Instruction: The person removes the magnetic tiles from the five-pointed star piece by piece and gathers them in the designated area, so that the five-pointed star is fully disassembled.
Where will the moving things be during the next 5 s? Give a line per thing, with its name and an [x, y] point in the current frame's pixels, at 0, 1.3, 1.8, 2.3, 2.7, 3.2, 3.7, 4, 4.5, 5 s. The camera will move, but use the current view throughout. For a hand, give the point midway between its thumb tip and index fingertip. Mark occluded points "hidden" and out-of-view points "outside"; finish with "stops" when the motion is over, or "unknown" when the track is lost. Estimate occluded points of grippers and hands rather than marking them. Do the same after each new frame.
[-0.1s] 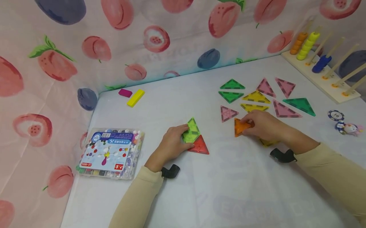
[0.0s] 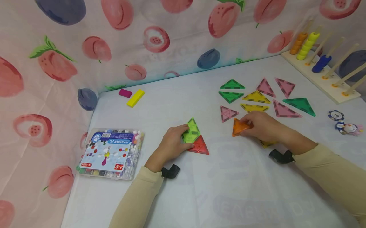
red triangular magnetic tile: [200, 146] [205, 143] [213, 124] [209, 108] stops
light green triangular magnetic tile: [192, 127] [186, 139] [186, 138] [186, 138] [184, 137] [184, 135] [183, 135] [184, 132] [188, 121] hidden
light green triangular magnetic tile: [190, 137] [194, 144] [195, 144] [194, 145] [194, 143] [195, 137] [192, 137] [208, 132] [210, 130] hidden
left hand: [192, 136] [190, 140] [190, 141] [190, 140] [187, 139] [187, 136] [187, 136] [187, 135] [191, 123] unknown
right hand: [240, 128] [207, 142] [212, 124] [213, 102] [211, 125] [201, 139] [197, 133] [210, 128] [214, 127] unknown

